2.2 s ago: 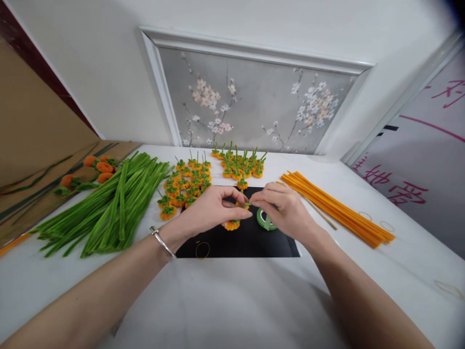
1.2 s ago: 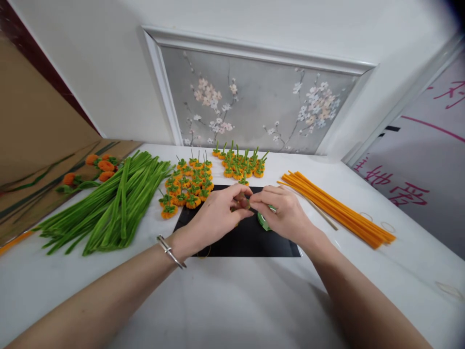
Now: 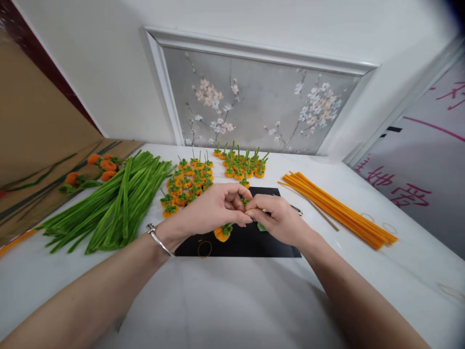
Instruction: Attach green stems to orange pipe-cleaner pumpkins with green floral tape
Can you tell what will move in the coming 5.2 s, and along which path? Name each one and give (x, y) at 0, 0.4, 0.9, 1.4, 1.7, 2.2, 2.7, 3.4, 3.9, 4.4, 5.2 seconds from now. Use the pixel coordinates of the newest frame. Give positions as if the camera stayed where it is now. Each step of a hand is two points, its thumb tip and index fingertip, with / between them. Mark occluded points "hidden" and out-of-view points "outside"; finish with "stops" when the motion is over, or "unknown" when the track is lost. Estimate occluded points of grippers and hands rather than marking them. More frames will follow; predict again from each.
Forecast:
orange pipe-cleaner pumpkin with green stem: (222, 233) (224, 234) (224, 228) (232, 239) (224, 245) (216, 254) (207, 259) (208, 261) (207, 244) (220, 239) (217, 238)
small metal thread snips: (296, 209) (296, 209) (296, 209) (280, 199) (280, 195) (245, 217) (231, 252) (227, 243) (279, 199) stops
left hand: (253, 221)/(254, 205) (250, 216)/(251, 205) (249, 209)/(248, 213) (239, 207)/(235, 205) (231, 213)/(225, 213) (227, 218)/(222, 219) (228, 223)/(225, 227) (227, 224)/(223, 228) (225, 214)/(224, 218) (241, 211)/(239, 207) (243, 222)/(239, 209)
right hand: (248, 211)/(248, 221) (250, 210)/(254, 225) (250, 200)/(253, 205) (283, 204)/(284, 200) (293, 199)/(285, 200) (245, 224)/(240, 236) (233, 231)/(224, 255) (227, 223)/(228, 248) (276, 202)/(275, 199) (281, 203)/(276, 195) (240, 213)/(238, 217)

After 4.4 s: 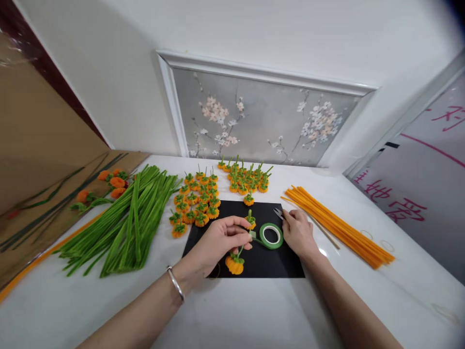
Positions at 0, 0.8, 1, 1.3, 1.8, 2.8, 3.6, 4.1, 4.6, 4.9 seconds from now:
orange pipe-cleaner pumpkin with green stem: (235, 264) (230, 261) (233, 261) (230, 264) (228, 269) (226, 271) (223, 269) (224, 267) (224, 265) (228, 264)
left hand: (254, 236)/(250, 230) (255, 246)/(250, 231) (254, 243)/(248, 230) (251, 237)/(249, 233) (252, 249)/(248, 244) (251, 248)/(250, 237) (248, 245)/(248, 237) (245, 245)/(244, 250) (246, 244)/(242, 257) (247, 238)/(247, 249)
right hand: (287, 220)/(281, 211) (251, 236)/(249, 240) (252, 234)/(247, 242) (253, 234)/(250, 244) (250, 238)/(253, 249) (251, 239)/(257, 252) (256, 240)/(247, 236) (252, 240)/(250, 247) (255, 242)/(245, 242) (261, 225)/(256, 245)

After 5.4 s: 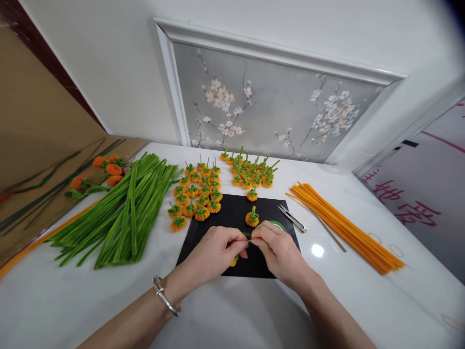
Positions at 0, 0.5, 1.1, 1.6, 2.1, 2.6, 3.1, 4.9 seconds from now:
orange pipe-cleaner pumpkin with green stem: (233, 261) (236, 260) (235, 265) (230, 273) (228, 202) (159, 217) (148, 194) hidden
bunch of small orange pumpkins: (197, 192) (197, 192) (197, 192) (197, 192) (197, 192) (197, 192) (197, 192) (188, 200)
left hand: (247, 242)/(247, 259) (251, 237)/(252, 243) (254, 239)/(249, 255) (254, 245)/(251, 260) (241, 230)/(254, 246) (254, 249)/(255, 261) (251, 255)/(257, 260) (176, 228)/(163, 205)
right hand: (256, 236)/(253, 247) (261, 236)/(253, 237) (254, 234)/(257, 248) (252, 236)/(257, 252) (242, 184)/(245, 193) (172, 193)/(173, 201) (154, 176)/(158, 179) unknown

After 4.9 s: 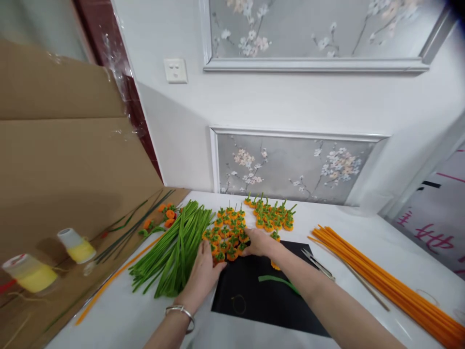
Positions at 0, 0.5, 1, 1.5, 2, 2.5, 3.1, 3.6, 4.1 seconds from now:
orange pipe-cleaner pumpkin with green stem: (248, 202) (248, 202) hidden hidden hidden hidden hidden hidden (251, 191)
bunch of small orange pumpkins: (227, 236) (229, 229) (231, 223) (232, 217) stops

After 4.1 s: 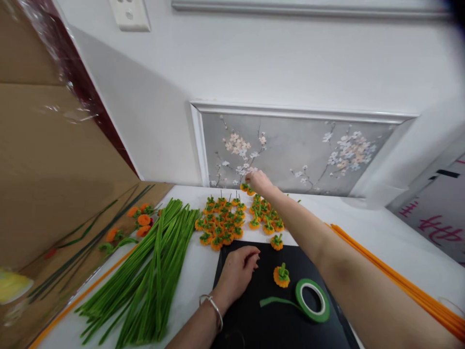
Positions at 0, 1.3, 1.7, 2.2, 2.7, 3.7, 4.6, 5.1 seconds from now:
orange pipe-cleaner pumpkin with green stem: (246, 187) (270, 253) (267, 283) (282, 299) (291, 318) (292, 331) (294, 334) outside
left hand: (257, 255)/(262, 254) (273, 256)/(271, 255) (275, 286)/(270, 284) (297, 321)/(284, 293) (300, 333)/(295, 320) (298, 331)/(300, 331) (305, 344)/(309, 348) outside
right hand: (244, 183)/(245, 178) (292, 295)/(281, 291) (290, 302)/(289, 311) (315, 310)/(310, 306) (312, 323)/(311, 332) (306, 326)/(310, 335) (309, 333)/(312, 340) outside/(289, 328)

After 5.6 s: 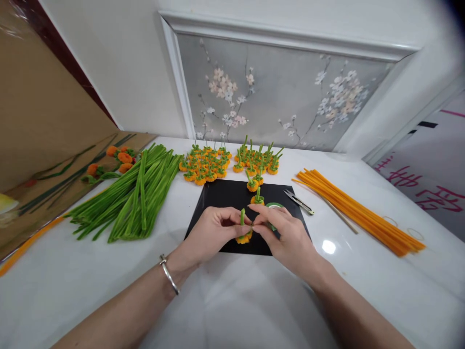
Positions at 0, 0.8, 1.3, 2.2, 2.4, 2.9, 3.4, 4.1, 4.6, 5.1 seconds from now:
left hand: (252, 228)/(244, 236) (251, 225)/(246, 234) (243, 222)/(252, 232) (243, 224)/(245, 233) (247, 227)/(241, 238) (253, 236)/(246, 238) (254, 230)/(247, 234) stops
right hand: (258, 223)/(247, 208) (258, 216)/(249, 203) (251, 220)/(246, 228) (257, 221)/(250, 226) (249, 227)/(252, 229) (254, 230)/(250, 230) (253, 225)/(252, 220) (255, 226)/(248, 215) (254, 226)/(251, 232) (256, 229)/(256, 235)

